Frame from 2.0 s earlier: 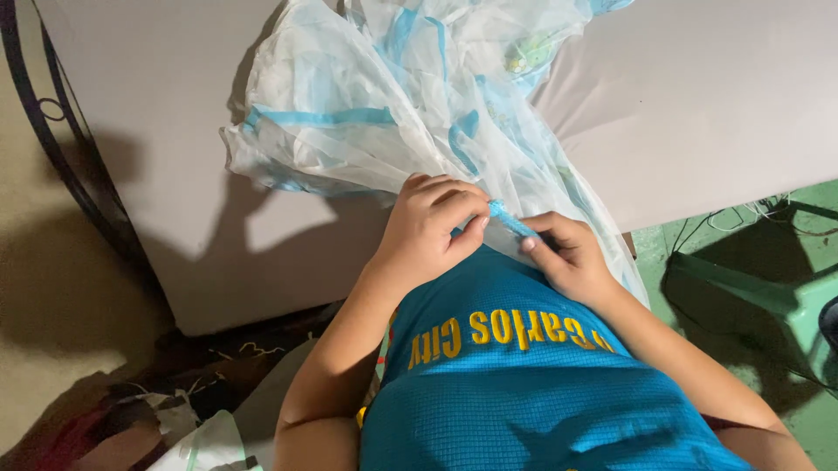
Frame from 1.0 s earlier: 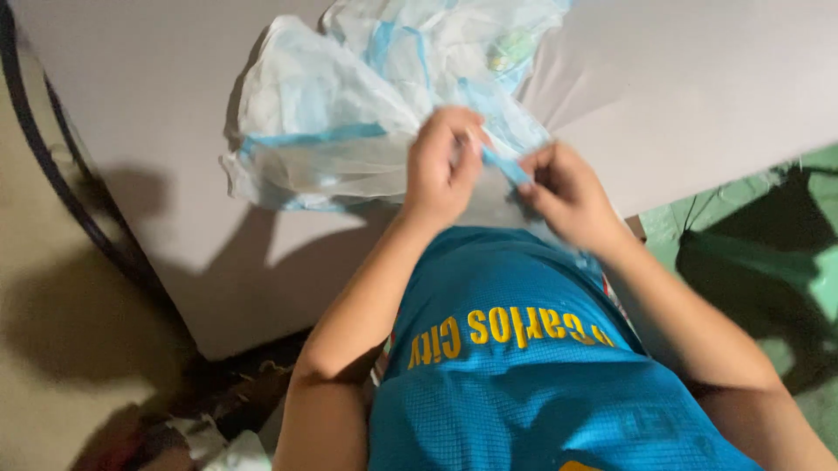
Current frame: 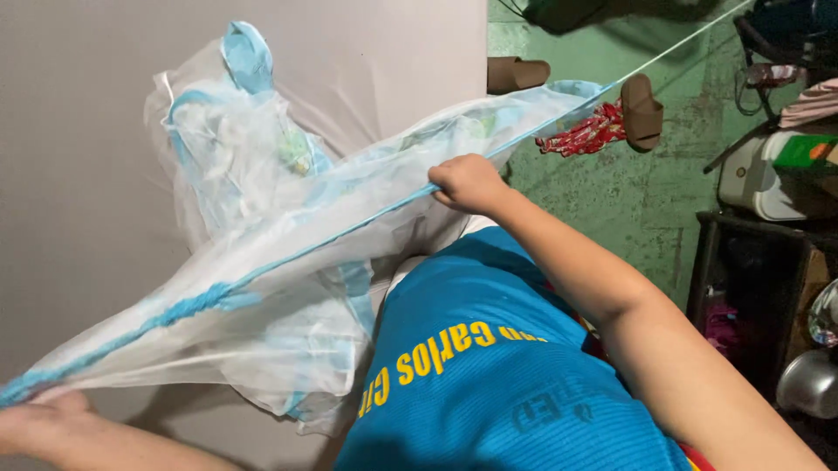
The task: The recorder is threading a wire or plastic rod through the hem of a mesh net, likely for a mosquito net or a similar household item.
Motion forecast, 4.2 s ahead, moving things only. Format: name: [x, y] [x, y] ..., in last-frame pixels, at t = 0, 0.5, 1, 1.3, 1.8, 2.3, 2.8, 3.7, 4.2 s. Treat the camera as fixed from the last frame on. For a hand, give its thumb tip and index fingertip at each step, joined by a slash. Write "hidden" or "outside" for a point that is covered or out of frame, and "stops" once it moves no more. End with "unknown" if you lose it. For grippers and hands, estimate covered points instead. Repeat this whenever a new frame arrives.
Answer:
white mesh net with blue trim: [288, 235] [245, 272] [243, 287] [242, 281] [245, 267] [241, 278] [228, 283] [256, 262] [234, 272]
long thin white rod: [628, 76] [602, 72] [607, 57] [560, 79] [473, 112] [477, 78] [601, 10] outside [516, 42]
left hand: outside outside outside outside [260, 311]/[238, 307] [38, 416]/outside outside [198, 208]/[166, 229] [146, 250]/[107, 277]
right hand: [437, 192]/[445, 184] [484, 156]/[490, 138] [564, 101]/[568, 96] [557, 89]/[561, 86] [497, 85]/[511, 89] [544, 40]/[546, 34] [564, 25]/[563, 23] [498, 46]/[512, 37] [559, 28]/[564, 20]

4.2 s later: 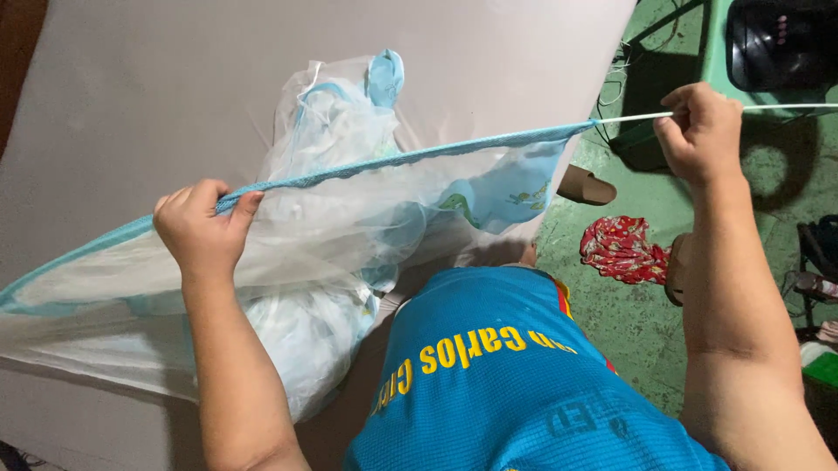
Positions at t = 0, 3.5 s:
white mesh net with blue trim: [321, 235] [352, 235]
long thin white rod: [628, 118] [679, 166]
left hand: [268, 192]/[229, 204] [358, 168]/[324, 135]

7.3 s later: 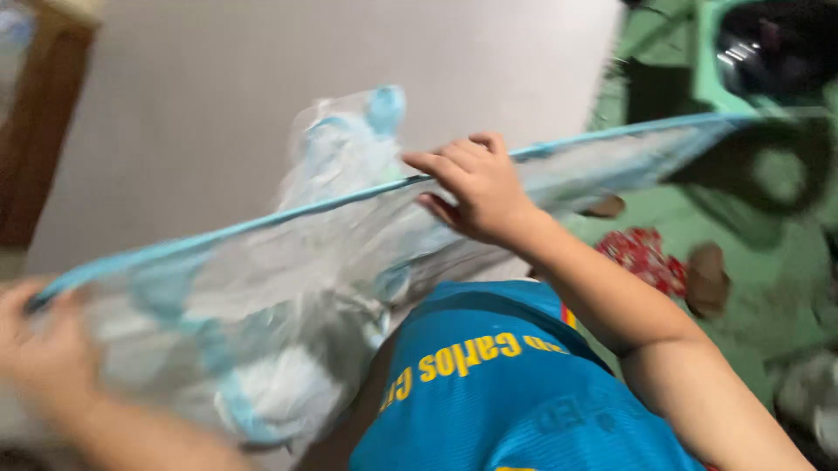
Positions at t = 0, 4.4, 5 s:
white mesh net with blue trim: [327, 268] [362, 242] [310, 261]
long thin white rod: [524, 154] [518, 180] [381, 229]
left hand: [94, 287]/[72, 290] [235, 296]/[213, 301] [376, 238]/[364, 238]
right hand: [423, 194]/[412, 158] [592, 158]/[604, 147] [405, 233]/[386, 221]

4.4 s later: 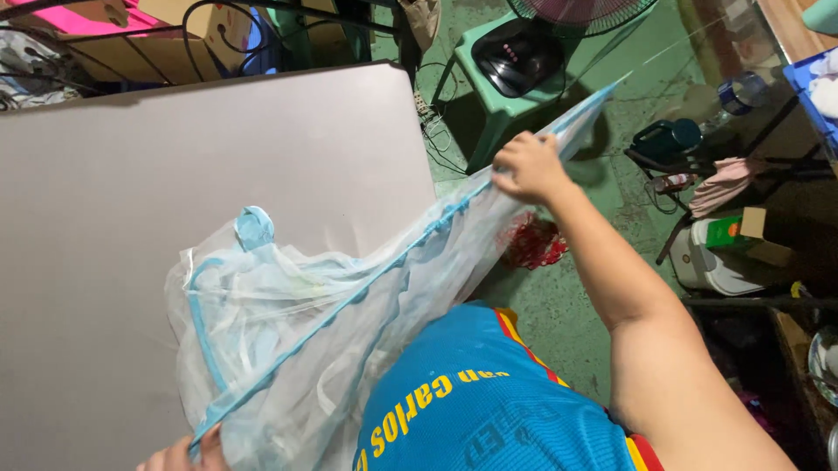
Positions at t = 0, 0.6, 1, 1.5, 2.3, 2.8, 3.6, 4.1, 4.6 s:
white mesh net with blue trim: [327, 321] [281, 356] [298, 332] [295, 348] [297, 339] [276, 359] [277, 358] [299, 327] [250, 365]
long thin white rod: [445, 217] [341, 300] [277, 282] [260, 349] [301, 365] [295, 381] [313, 377] [324, 385] [330, 377]
left hand: [212, 427]/[189, 443] [339, 310]/[327, 314] [166, 387]/[66, 396] outside [181, 459]/outside [231, 428]/[194, 456] [232, 408]/[220, 411] [308, 367]/[313, 356] outside
right hand: [495, 180]/[501, 168] [364, 296]/[343, 291] [390, 262]/[390, 261] [404, 270]/[403, 270] [386, 304]/[386, 301] [349, 355]/[351, 345] [348, 362]/[357, 355] [354, 361]/[362, 353] [362, 352]/[370, 345]

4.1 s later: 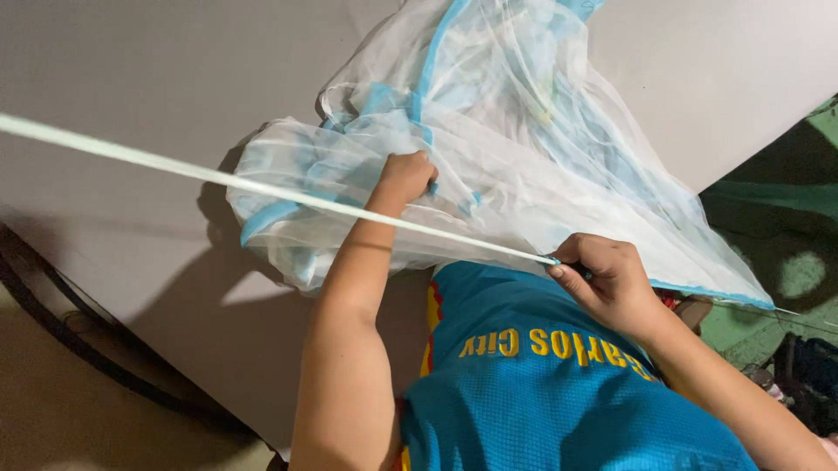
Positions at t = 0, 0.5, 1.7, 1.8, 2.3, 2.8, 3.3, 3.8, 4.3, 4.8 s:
white mesh net with blue trim: [484, 164] [477, 164] [481, 184] [486, 181] [524, 192] [508, 169] [488, 176] [505, 176] [491, 185] [499, 190]
long thin white rod: [498, 249] [501, 246] [447, 184] [453, 182] [505, 207] [512, 207] [499, 210] [513, 216] [528, 241] [510, 256]
left hand: [419, 183]/[430, 181] [289, 132]/[288, 120] [211, 56]/[256, 82] [257, 75]/[294, 100] [357, 122]/[370, 126] [488, 191]/[492, 193] [401, 152]/[411, 159] [471, 229]/[482, 217] [409, 251]/[416, 236] [415, 246]/[406, 236]
right hand: [551, 268]/[561, 270] [557, 267]/[567, 269] [541, 233]/[539, 230] [540, 227]/[539, 224] [533, 226]/[536, 225] [526, 224]/[530, 223] [528, 231]/[534, 231] [533, 229]/[523, 215] [560, 256]/[549, 250] [548, 271]/[541, 267]

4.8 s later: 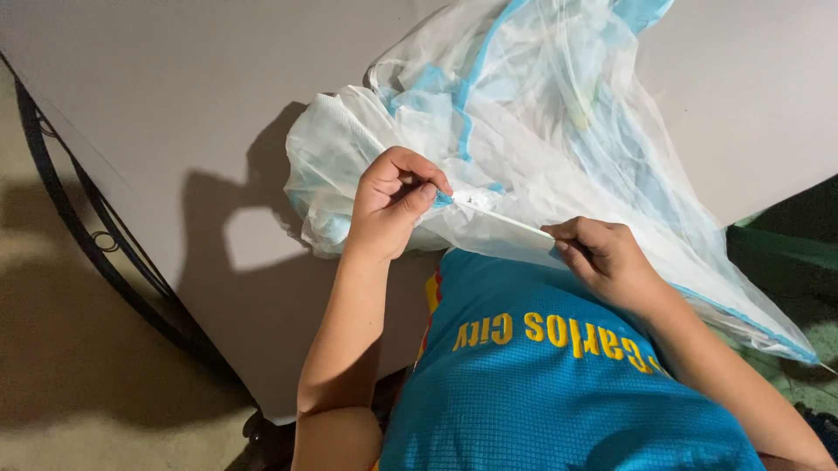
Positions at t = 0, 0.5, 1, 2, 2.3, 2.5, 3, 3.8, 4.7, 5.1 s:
white mesh net with blue trim: [524, 150] [524, 154] [524, 150] [524, 144] [520, 147] [522, 148] [519, 145] [490, 143] [489, 138] [482, 138]
long thin white rod: [524, 226] [524, 229] [523, 223] [471, 219] [473, 219] [468, 221] [476, 214] [475, 218] [470, 225] [457, 227]
left hand: [436, 188]/[428, 176] [437, 188]/[429, 175] [457, 201]/[453, 188] [441, 220]/[441, 214] [431, 218]/[430, 205] [432, 220]/[430, 206] [459, 229]/[447, 218] [457, 228]/[451, 225] [433, 222]/[427, 221] [429, 227]/[422, 227]
right hand: [560, 245]/[553, 240] [560, 246]/[553, 241] [558, 242]/[552, 235] [481, 227]/[470, 214] [482, 227]/[472, 217] [477, 229]/[470, 218] [468, 231]/[473, 226] [466, 234]/[477, 238] [482, 232]/[480, 227] [470, 235]/[468, 230]

